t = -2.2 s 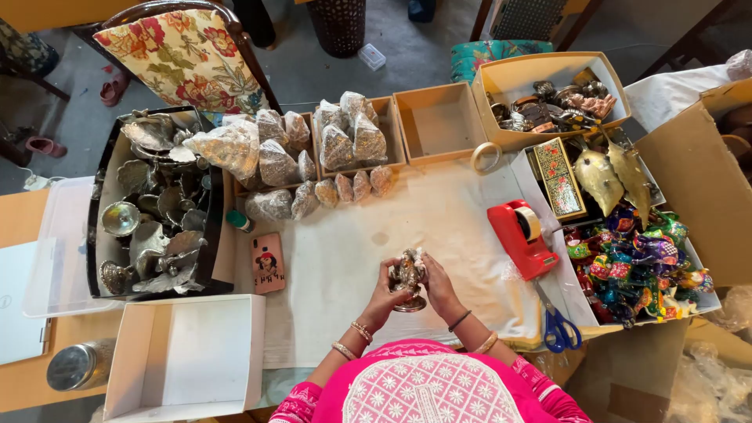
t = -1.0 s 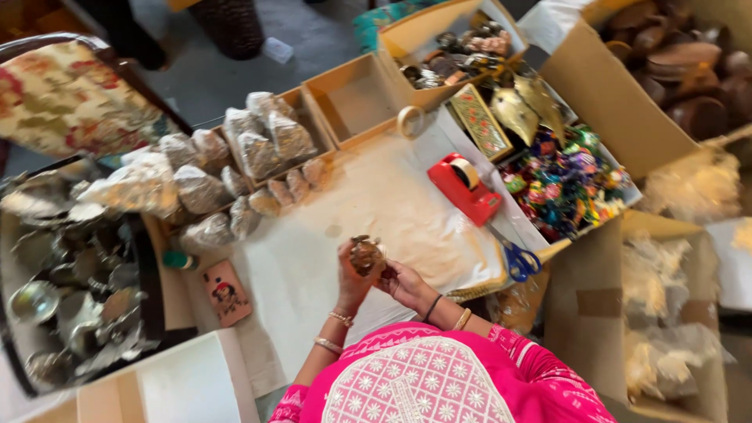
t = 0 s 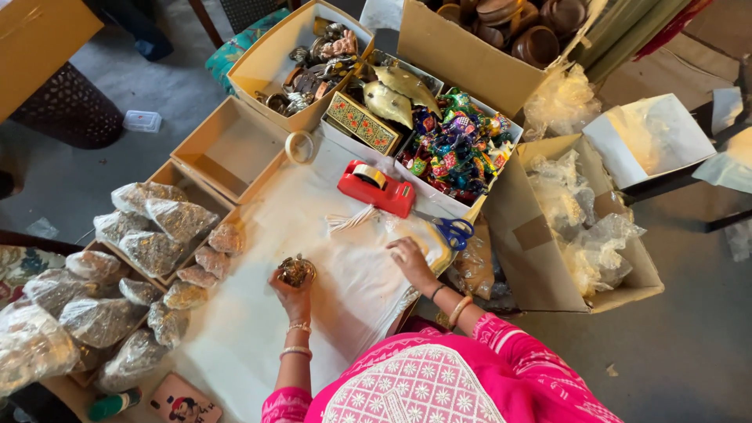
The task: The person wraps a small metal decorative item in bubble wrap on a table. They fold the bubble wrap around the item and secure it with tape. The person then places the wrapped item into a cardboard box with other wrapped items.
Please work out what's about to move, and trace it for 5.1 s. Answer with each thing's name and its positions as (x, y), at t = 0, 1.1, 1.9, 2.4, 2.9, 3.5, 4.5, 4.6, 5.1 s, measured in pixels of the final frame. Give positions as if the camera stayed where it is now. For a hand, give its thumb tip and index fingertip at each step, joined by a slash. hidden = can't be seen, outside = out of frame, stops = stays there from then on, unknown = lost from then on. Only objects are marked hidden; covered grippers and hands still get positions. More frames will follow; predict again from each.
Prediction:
small brass figurine: (294, 273) (312, 261) stops
small white wrapping scrap: hidden (405, 155) (339, 225) (359, 243) (422, 260) hidden hidden hidden hidden
left hand: (310, 272)/(279, 268) (335, 276)/(323, 268) (330, 239)/(326, 231) (356, 243)/(351, 227) (415, 269)/(423, 247) (392, 272)/(394, 260) (373, 273)/(373, 262) (373, 270)/(373, 259) (374, 268)/(376, 256)
right hand: (391, 256)/(388, 248) (416, 152)/(415, 150) (360, 227)/(356, 220) (362, 250)/(358, 233) (424, 262)/(423, 250) (576, 256)/(575, 248) (551, 227)/(562, 222) (554, 215)/(580, 199) (596, 198)/(600, 198)

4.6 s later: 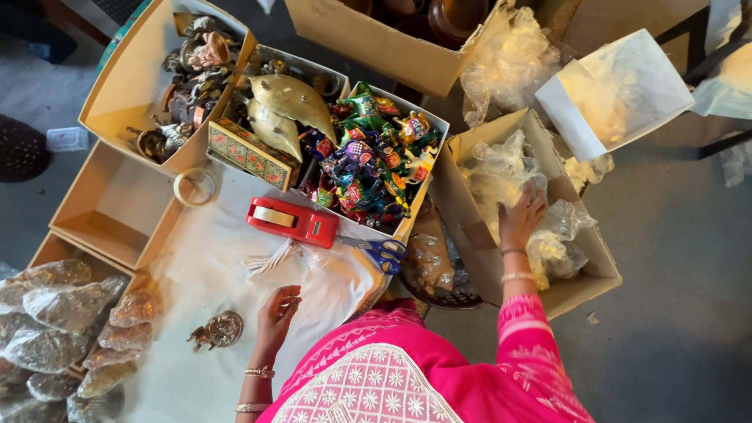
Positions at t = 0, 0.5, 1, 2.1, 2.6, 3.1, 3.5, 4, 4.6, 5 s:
bubble wrap sheet: hidden (525, 191) (492, 199) (464, 228) (377, 210) (283, 264) (232, 319) (202, 317) (222, 319) (213, 323)
left hand: (297, 302)/(296, 290) (297, 303)/(298, 288) (430, 253)/(449, 217) (414, 234)/(427, 220) (336, 212)/(337, 204) (280, 274)/(282, 265) (230, 319)/(231, 311) (193, 322)/(195, 314) (168, 347)/(171, 334) (152, 377)/(159, 359)
right hand: (499, 201)/(524, 183) (542, 181)/(547, 180) (490, 207)/(487, 201) (513, 211)/(514, 215) (529, 201)/(532, 194) (518, 213)/(530, 190) (497, 222)/(502, 215) (524, 195)/(530, 183) (265, 290)/(259, 268) (238, 251)/(247, 260)

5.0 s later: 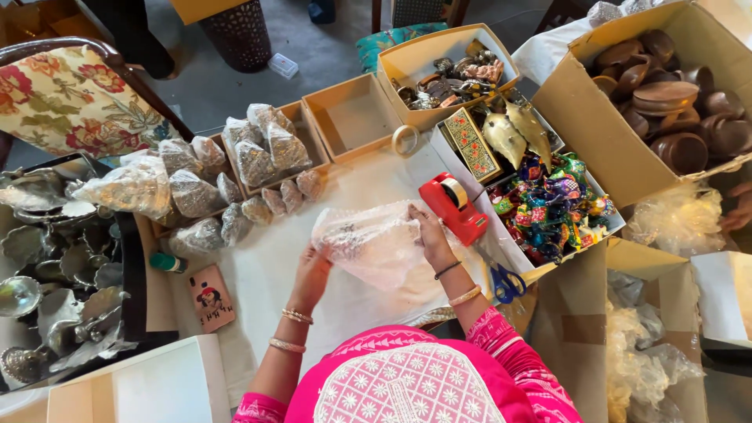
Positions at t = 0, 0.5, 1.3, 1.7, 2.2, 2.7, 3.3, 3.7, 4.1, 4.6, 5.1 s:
small brass figurine: (349, 241) (349, 241) (349, 241) (349, 241) (349, 241) (349, 241) (349, 241) (349, 241) (349, 241) (349, 241) (367, 230)
bubble wrap sheet: (370, 241) (366, 254) (358, 266) (357, 249) (353, 261) (373, 253) (365, 251) (378, 252) (387, 249) (394, 275) (368, 284)
left hand: (327, 243)/(333, 236) (332, 255)/(310, 245) (302, 231)/(312, 243) (289, 231)/(298, 238) (362, 236)/(356, 228) (335, 230)/(337, 239) (322, 230)/(318, 233) (339, 237)/(336, 230) (365, 240)/(360, 229) (363, 274)/(359, 272) (339, 277)/(336, 274)
right hand: (411, 207)/(409, 218) (401, 216)/(400, 217) (394, 236)/(396, 238) (411, 215)/(412, 213) (379, 235)/(376, 221) (407, 228)/(407, 231) (414, 231)/(419, 232) (424, 224)/(430, 216) (399, 213)/(399, 215) (404, 243)/(405, 241) (367, 237)/(371, 219)

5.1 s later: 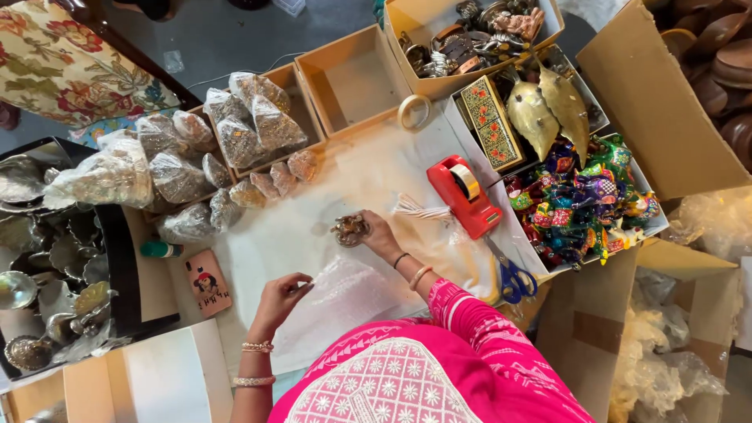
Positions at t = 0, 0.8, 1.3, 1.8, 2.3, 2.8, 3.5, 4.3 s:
small brass figurine: (349, 229) (398, 182) stops
bubble wrap sheet: (343, 294) (335, 245) (328, 234) (384, 264) (369, 259) (335, 216) (345, 237) (323, 237)
left hand: (312, 287)/(309, 282) (302, 229)/(301, 224) (293, 215)/(289, 211) (340, 290)/(339, 281) (329, 271)/(325, 264) (308, 263)/(306, 258) (332, 261)/(327, 237) (361, 237)/(364, 214)
right hand: (350, 235)/(355, 215) (370, 210)/(385, 193) (359, 208)/(361, 201) (397, 230)/(385, 221) (395, 225)/(384, 218) (366, 190)/(360, 187) (388, 223)/(382, 215) (373, 242)/(382, 241)

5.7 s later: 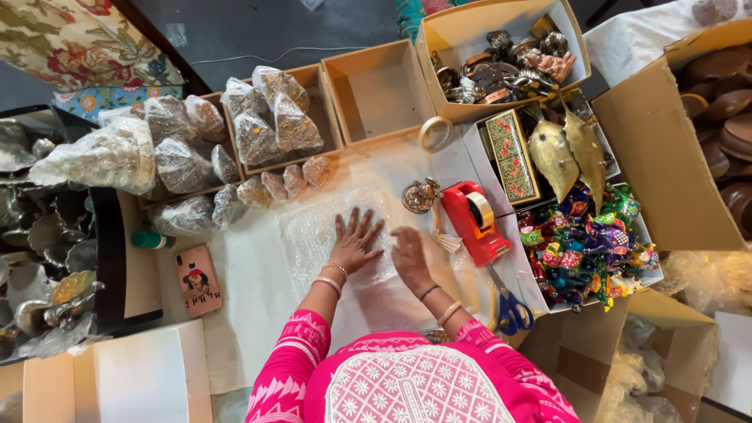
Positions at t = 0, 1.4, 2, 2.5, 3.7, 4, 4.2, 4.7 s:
bubble wrap sheet: (338, 241) (375, 243) stops
scalloped metal pedestal lamp: hidden hidden hidden (41, 205) outside outside outside (341, 242)
left hand: (383, 250)/(382, 219) (329, 298)/(307, 274) (162, 320)/(157, 312) (50, 202)/(29, 196) outside outside (44, 236)/outside (346, 258)/(344, 243)
right hand: (391, 247)/(390, 234) (370, 249)/(372, 220) (373, 249)/(373, 223) (375, 249)/(373, 225) (379, 249)/(376, 224) (379, 247)/(378, 224) (382, 246)/(381, 222) (390, 242)/(392, 219)

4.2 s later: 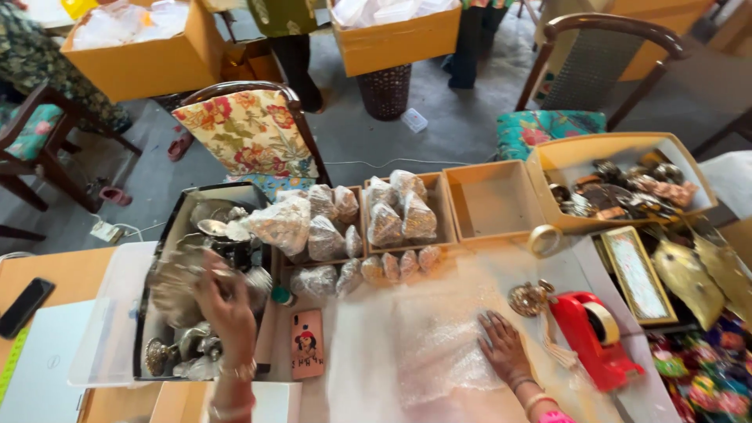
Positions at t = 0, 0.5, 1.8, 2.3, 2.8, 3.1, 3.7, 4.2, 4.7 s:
scalloped metal pedestal lamp: (182, 282) (446, 327) (445, 334) (458, 332) (463, 335) (462, 335) (463, 338) (459, 336) (468, 335)
bundle of white paper strips: (557, 347) (557, 347) (557, 328) (493, 317) (458, 329) (457, 331) (454, 335) (475, 329) (474, 336)
left hand: (243, 275)/(216, 253) (449, 345)/(448, 329) (454, 352)/(443, 343) (465, 354)/(454, 331) (468, 357)/(449, 320) (471, 358)/(452, 320) (471, 363)/(459, 354) (481, 375)/(468, 365) (479, 373)/(461, 353)
right hand: (480, 340)/(481, 315) (490, 337)/(493, 313) (554, 354)/(557, 340) (501, 332)/(501, 324) (480, 359)/(467, 347) (471, 359)/(455, 339) (476, 360)/(472, 349) (468, 343)/(474, 323) (473, 344)/(470, 334)

